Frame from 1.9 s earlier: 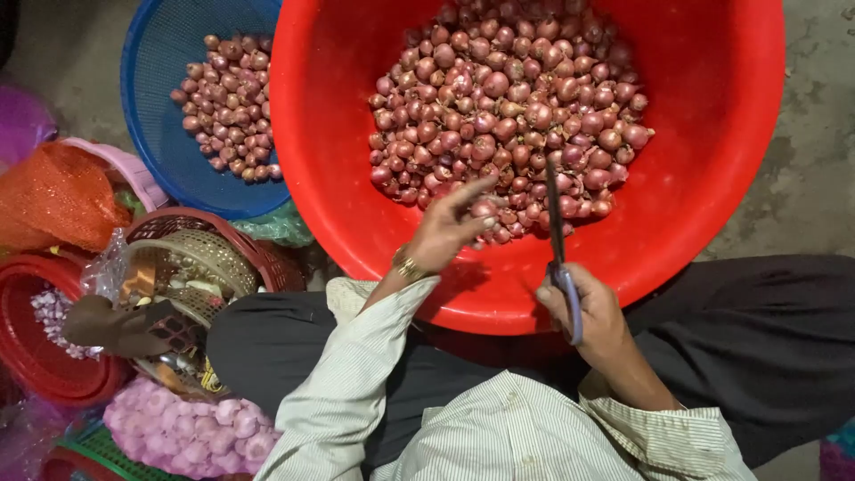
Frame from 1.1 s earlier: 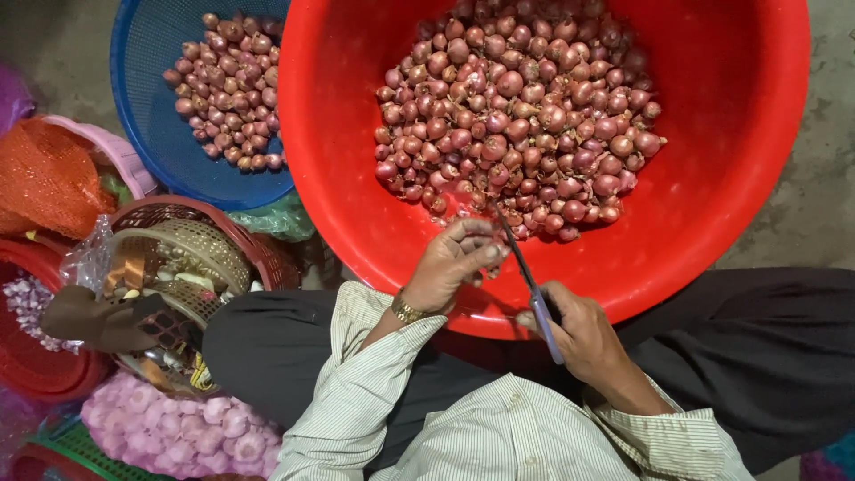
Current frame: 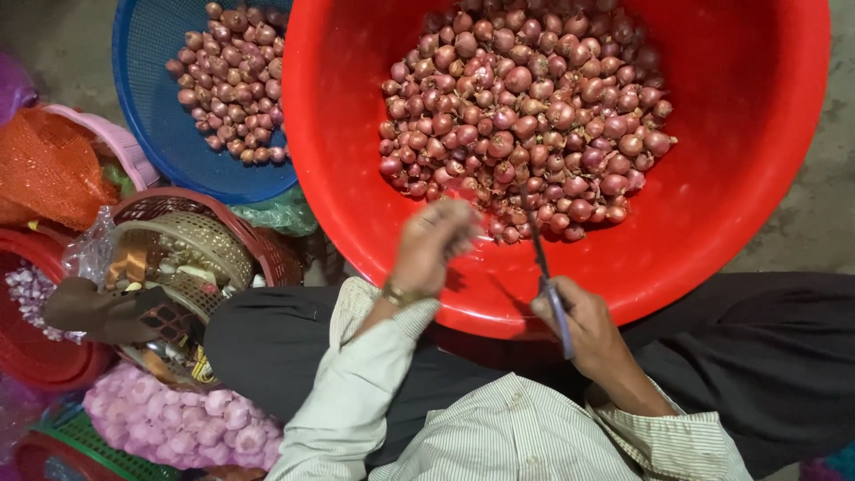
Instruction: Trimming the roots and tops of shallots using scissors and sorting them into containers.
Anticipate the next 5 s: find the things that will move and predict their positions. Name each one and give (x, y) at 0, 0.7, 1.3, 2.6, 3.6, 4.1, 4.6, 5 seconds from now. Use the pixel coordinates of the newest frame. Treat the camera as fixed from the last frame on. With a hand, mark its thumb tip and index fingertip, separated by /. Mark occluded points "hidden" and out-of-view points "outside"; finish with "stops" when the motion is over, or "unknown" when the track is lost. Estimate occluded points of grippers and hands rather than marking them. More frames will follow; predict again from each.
purple-handled scissors: (545, 275) (585, 256) (555, 269) (536, 292) (530, 288) (534, 283) (552, 270) (542, 274)
red shallot: hidden hidden (501, 207) (490, 243) (483, 234) (488, 240) (336, 152) hidden
red shallot: hidden hidden hidden hidden (459, 239) (463, 240) (453, 221) (445, 207)
left hand: (464, 213)/(465, 207) (531, 248)/(534, 248) (498, 207)/(513, 190) (499, 251)/(494, 233) (481, 243)/(476, 222) (494, 251)/(485, 226) (321, 160)/(334, 142) (450, 206)/(452, 171)
right hand: (532, 302)/(540, 313) (566, 276)/(567, 305) (541, 309)/(549, 303) (525, 323)/(549, 321) (516, 328)/(536, 304) (522, 320)/(538, 300) (544, 304)/(552, 305) (537, 309)/(544, 305)

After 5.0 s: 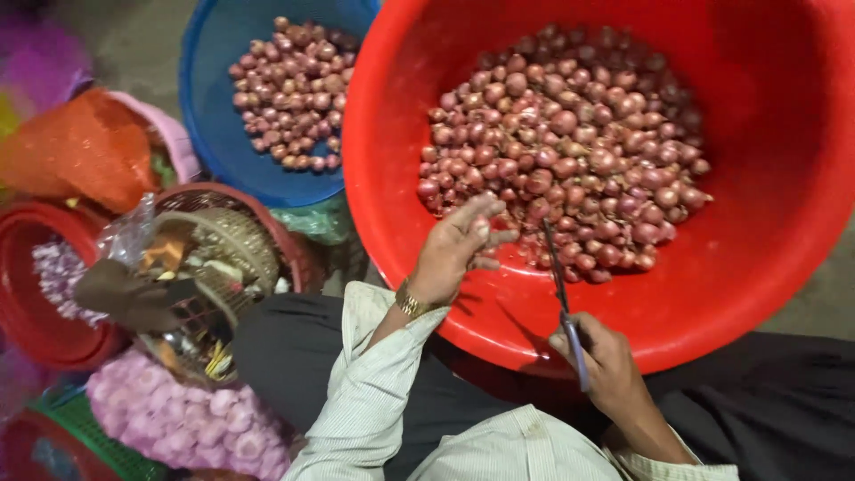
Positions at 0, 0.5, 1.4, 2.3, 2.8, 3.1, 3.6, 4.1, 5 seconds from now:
purple-handled scissors: (564, 307) (558, 315) (562, 322) (561, 322) (552, 314) (553, 314) (621, 298) (652, 294) (564, 322)
red shallot: (480, 230) (523, 259) (508, 242) (521, 254) (512, 259) (513, 262) hidden hidden hidden
left hand: (486, 230)/(490, 196) (525, 275)/(527, 242) (501, 250)/(498, 228) (511, 260)/(513, 241) (506, 258)/(516, 249) (506, 254)/(512, 249) (400, 135)/(425, 138) (566, 288)/(570, 281) (509, 249)/(513, 225)
right hand: (556, 341)/(562, 339) (539, 363)/(564, 335) (538, 367)/(559, 331) (542, 353)/(560, 352) (544, 347)/(565, 317) (547, 342)/(567, 343) (606, 314)/(597, 327) (628, 302)/(622, 328) (544, 360)/(560, 333)

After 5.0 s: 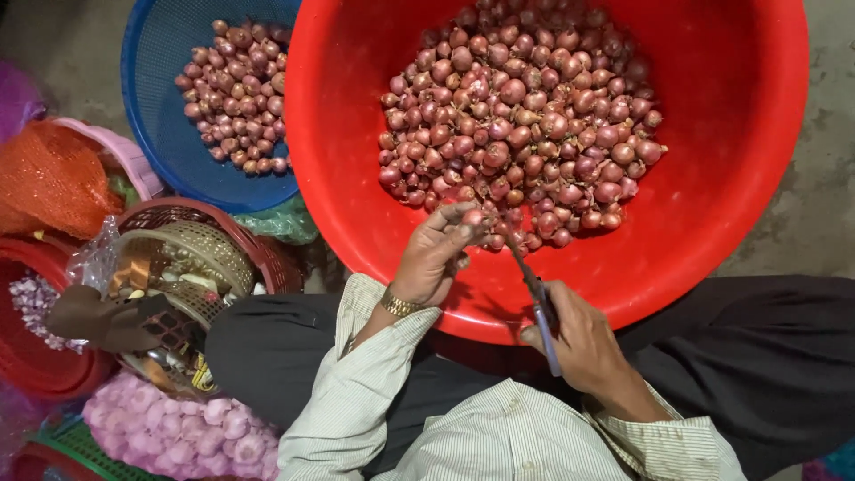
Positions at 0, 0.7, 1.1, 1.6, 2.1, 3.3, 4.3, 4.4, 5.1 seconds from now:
purple-handled scissors: (536, 293) (532, 288) (532, 289) (540, 283) (537, 286) (543, 289) (548, 271) (548, 269) (539, 284)
red shallot: (473, 220) (494, 237) (494, 237) (485, 221) (494, 234) (479, 222) (446, 202) (385, 165) hidden
red shallot: hidden (470, 244) (471, 244) (456, 232) hidden hidden hidden hidden (470, 219)
left hand: (469, 228)/(472, 203) (499, 246)/(488, 225) (497, 248)/(488, 229) (476, 232)/(474, 208) (492, 241)/(487, 220) (471, 228)/(474, 203) (435, 212)/(441, 188) (382, 183)/(381, 158) (464, 227)/(467, 199)
right hand: (518, 332)/(534, 304) (516, 319)/(540, 315) (519, 315)/(542, 320) (521, 323)/(547, 297) (523, 319)/(543, 312) (517, 334)/(542, 303) (543, 303)/(543, 305) (544, 301)/(547, 305) (525, 327)/(537, 301)

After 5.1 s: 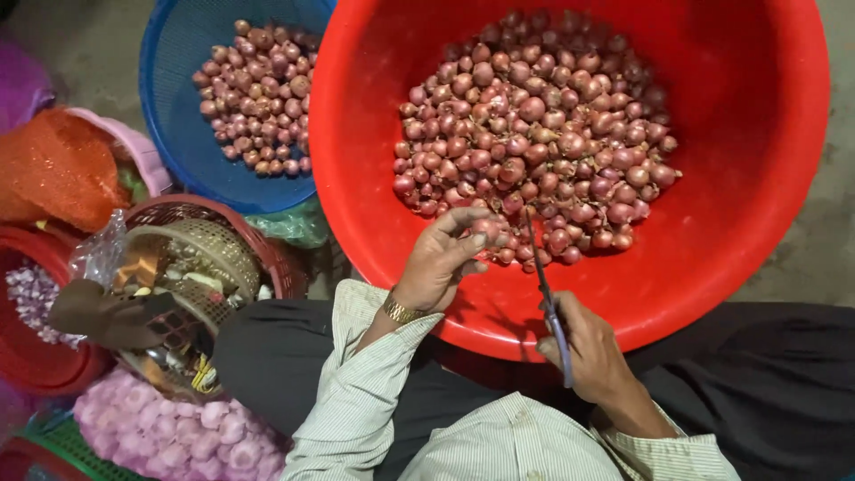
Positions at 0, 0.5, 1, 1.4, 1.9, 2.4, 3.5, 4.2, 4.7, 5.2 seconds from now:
purple-handled scissors: (549, 301) (543, 303) (551, 295) (540, 295) (539, 298) (572, 285) (630, 268) (541, 300) stops
red shallot: (485, 232) (506, 254) (494, 245) (500, 247) (496, 242) (408, 190) hidden hidden hidden hidden
red shallot: hidden hidden hidden hidden hidden hidden hidden (502, 258) (490, 239) (494, 248)
left hand: (480, 240)/(483, 212) (502, 266)/(505, 237) (483, 245)/(489, 226) (493, 253)/(489, 236) (481, 241)/(482, 225) (403, 191)/(404, 187) (540, 238)/(564, 220) (499, 267)/(493, 247) (475, 241)/(489, 219) (488, 248)/(489, 232)
right hand: (533, 344)/(545, 318) (535, 337)/(544, 339) (539, 333)/(549, 316) (517, 340)/(548, 309) (520, 341)/(544, 310) (557, 322)/(566, 318) (595, 290)/(599, 314) (526, 334)/(547, 316) (519, 356)/(542, 315) (523, 337)/(545, 328)

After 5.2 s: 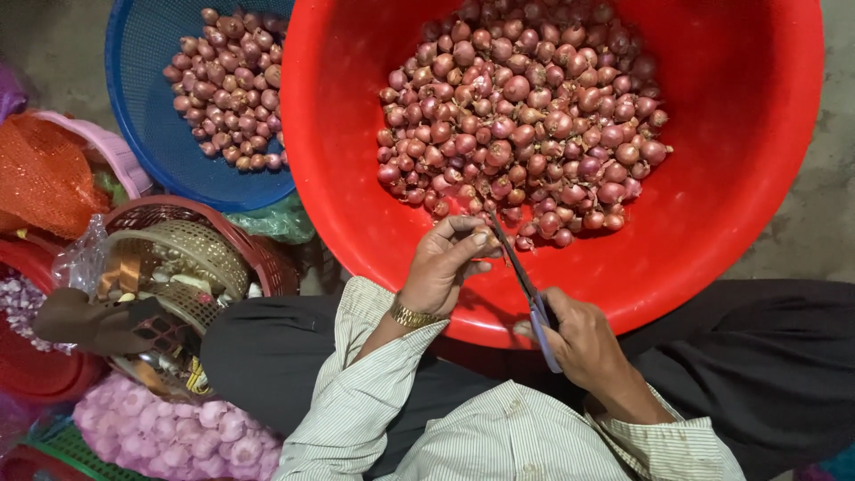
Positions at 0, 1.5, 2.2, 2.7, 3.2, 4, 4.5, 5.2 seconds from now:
purple-handled scissors: (530, 294) (622, 252) (525, 293) (530, 285) (536, 288) (532, 285) (531, 285) (550, 274)
red shallot: hidden hidden (480, 230) (489, 229) (497, 248) (488, 230) (491, 237) hidden
left hand: (478, 240)/(479, 223) (537, 234)/(552, 208) (468, 234)/(474, 210) (487, 243)/(488, 212) (501, 253)/(502, 235) (475, 239)/(475, 218) (480, 241)/(479, 227) (421, 203)/(426, 179)
right hand: (518, 329)/(541, 318) (591, 273)/(593, 301) (514, 348)/(529, 307) (510, 340)/(537, 293) (517, 336)/(541, 308) (512, 337)/(538, 293) (517, 322)/(539, 308) (539, 310)/(551, 312)

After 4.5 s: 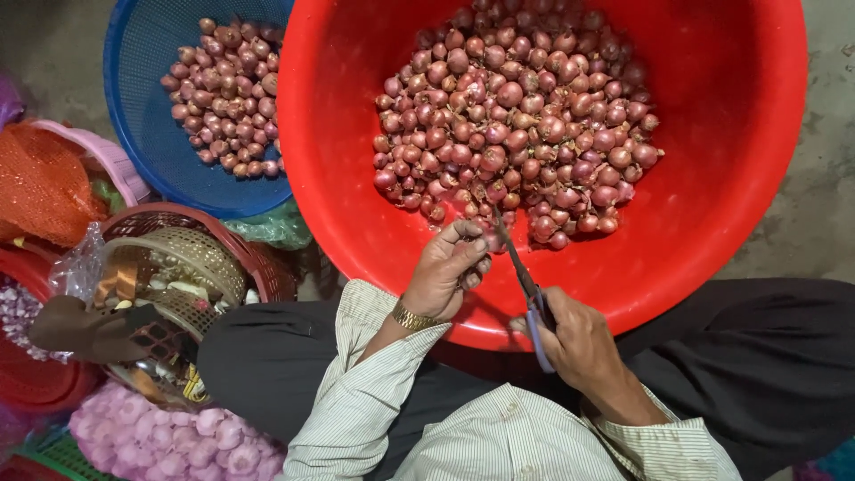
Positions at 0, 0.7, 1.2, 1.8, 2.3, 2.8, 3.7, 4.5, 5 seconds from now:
purple-handled scissors: (529, 290) (548, 279) (533, 289) (531, 294) (527, 289) (548, 287) (599, 263) (699, 251) (567, 290)
left hand: (479, 246)/(477, 232) (420, 209)/(424, 184) (474, 247)/(476, 207) (487, 258)/(487, 233) (474, 245)/(487, 225) (461, 237)/(468, 213) (410, 197)/(416, 187) (569, 240)/(572, 224) (489, 233)/(495, 202)
right hand: (516, 327)/(537, 313) (537, 315)/(549, 316) (514, 341)/(536, 302) (519, 331)/(535, 312) (514, 338)/(538, 303) (547, 329)/(539, 317) (557, 304)/(554, 314) (641, 269)/(636, 293) (561, 319)/(566, 321)

